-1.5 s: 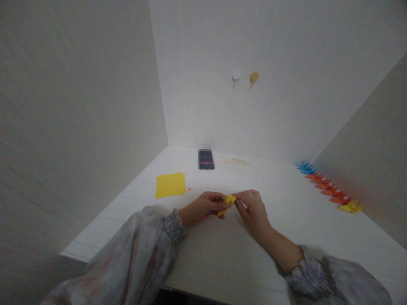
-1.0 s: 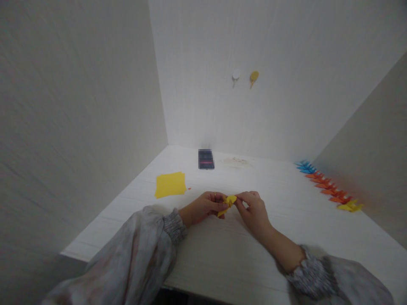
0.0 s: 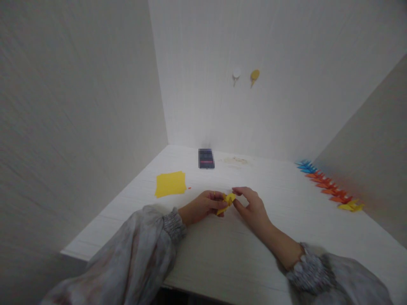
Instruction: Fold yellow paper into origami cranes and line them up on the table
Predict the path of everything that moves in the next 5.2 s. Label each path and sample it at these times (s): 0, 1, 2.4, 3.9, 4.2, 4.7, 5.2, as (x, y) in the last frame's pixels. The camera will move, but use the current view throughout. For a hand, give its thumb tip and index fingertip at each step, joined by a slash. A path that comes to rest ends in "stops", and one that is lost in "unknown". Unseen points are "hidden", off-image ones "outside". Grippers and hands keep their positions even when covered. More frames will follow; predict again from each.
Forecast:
left hand: (229, 205)/(230, 204) (227, 203)/(227, 188) (225, 201)/(223, 188) (226, 199)/(223, 188) (226, 201)/(223, 187) (226, 200)/(223, 188) (225, 195)/(226, 187)
right hand: (235, 199)/(232, 192) (236, 199)/(234, 200) stops

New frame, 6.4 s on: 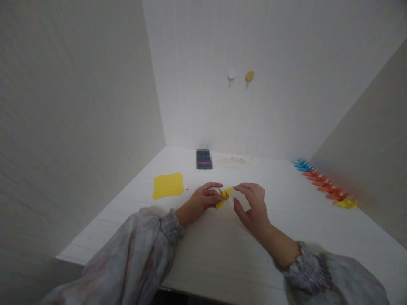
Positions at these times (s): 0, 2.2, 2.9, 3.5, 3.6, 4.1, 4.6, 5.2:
yellow origami crane: (225, 196) (369, 220) (366, 217) (368, 217) (367, 216) (367, 218) (365, 217) (298, 196)
left hand: (222, 199)/(222, 187) (229, 203)/(232, 199) stops
right hand: (236, 199)/(234, 189) (384, 225)/(386, 224) (381, 223)/(384, 224) (381, 224)/(386, 225) (381, 223)/(385, 224) (379, 223)/(386, 225) (375, 221)/(381, 224) (305, 199)/(305, 198)

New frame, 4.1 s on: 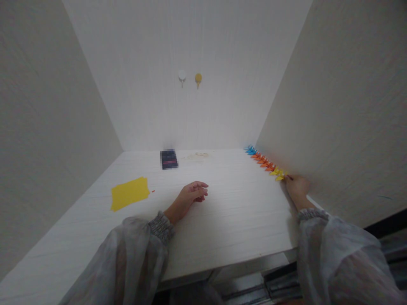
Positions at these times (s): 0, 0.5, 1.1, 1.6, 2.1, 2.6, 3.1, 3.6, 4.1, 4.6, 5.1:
yellow origami crane: (280, 176) (280, 176) (250, 171) (203, 179) (201, 185) (197, 196) (197, 196) (197, 197) (197, 198) (219, 176) (275, 174)
left hand: (207, 190)/(208, 187) (207, 190)/(208, 187) (206, 191)/(207, 188) (204, 189)/(202, 193) (195, 181)/(197, 177) (200, 187)/(198, 189) (201, 186)/(198, 184) (201, 186)/(198, 180) (199, 184)/(197, 179) (197, 180)/(197, 182) (200, 184)/(199, 184)
right hand: (285, 177)/(287, 177) (284, 176)/(286, 178) (254, 172)/(254, 172) (208, 183)/(206, 182) (207, 189)/(204, 187) (202, 196)/(198, 196) (202, 197)/(198, 196) (202, 197)/(199, 197) (202, 197)/(199, 198) (223, 176)/(222, 178) (280, 175)/(281, 175)

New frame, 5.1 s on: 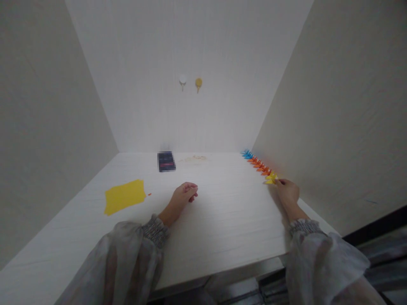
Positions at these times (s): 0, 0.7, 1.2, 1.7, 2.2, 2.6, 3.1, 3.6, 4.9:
left hand: (198, 188)/(197, 188) (198, 189)/(198, 188) (199, 189)/(198, 189) (199, 189)/(198, 189) (200, 189)/(198, 190) (199, 189)/(198, 190) (199, 189)/(198, 190) (198, 187)/(197, 188) (152, 191)/(154, 184)
right hand: (276, 180)/(277, 181) (279, 181)/(281, 181) (279, 181)/(281, 181) (278, 180)/(281, 181) (278, 181)/(280, 181) (279, 181)/(281, 181) (282, 178)/(285, 180) (236, 167)/(235, 170) (183, 194)/(184, 198)

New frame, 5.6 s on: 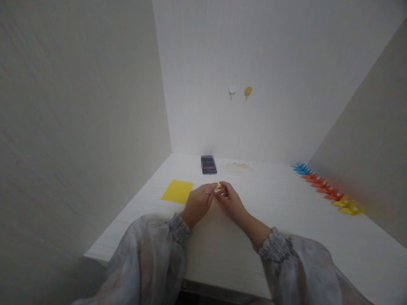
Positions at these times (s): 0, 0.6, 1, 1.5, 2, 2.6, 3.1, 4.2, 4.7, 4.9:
yellow paper sheet: (217, 188) (220, 200) (220, 203) (219, 204) (219, 204) (219, 203) stops
left hand: (213, 192)/(218, 184) (210, 203)/(217, 203) (214, 207)/(213, 209) (215, 203)/(211, 194) (216, 205)/(211, 196) (216, 205)/(214, 200) (217, 194)/(213, 196) stops
right hand: (216, 193)/(218, 183) (228, 208)/(222, 209) (226, 206)/(225, 210) (223, 204)/(223, 202) (224, 204)/(223, 203) (222, 204)/(222, 201) (224, 201)/(229, 201) (223, 197)/(223, 197) stops

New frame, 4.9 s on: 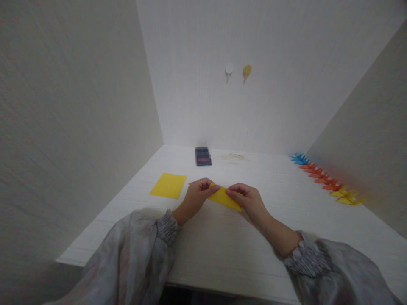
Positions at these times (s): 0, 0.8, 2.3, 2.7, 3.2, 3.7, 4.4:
left hand: (219, 187)/(215, 191) (219, 187)/(215, 191) (213, 198)/(214, 202) (208, 206)/(213, 209) (212, 210)/(214, 208) (212, 208)/(212, 209) (212, 207)/(209, 208)
right hand: (227, 192)/(229, 193) (227, 192)/(228, 192) (231, 202)/(227, 203) (233, 208)/(229, 211) (232, 206)/(228, 209) (232, 207)/(229, 209) (235, 209)/(232, 210)

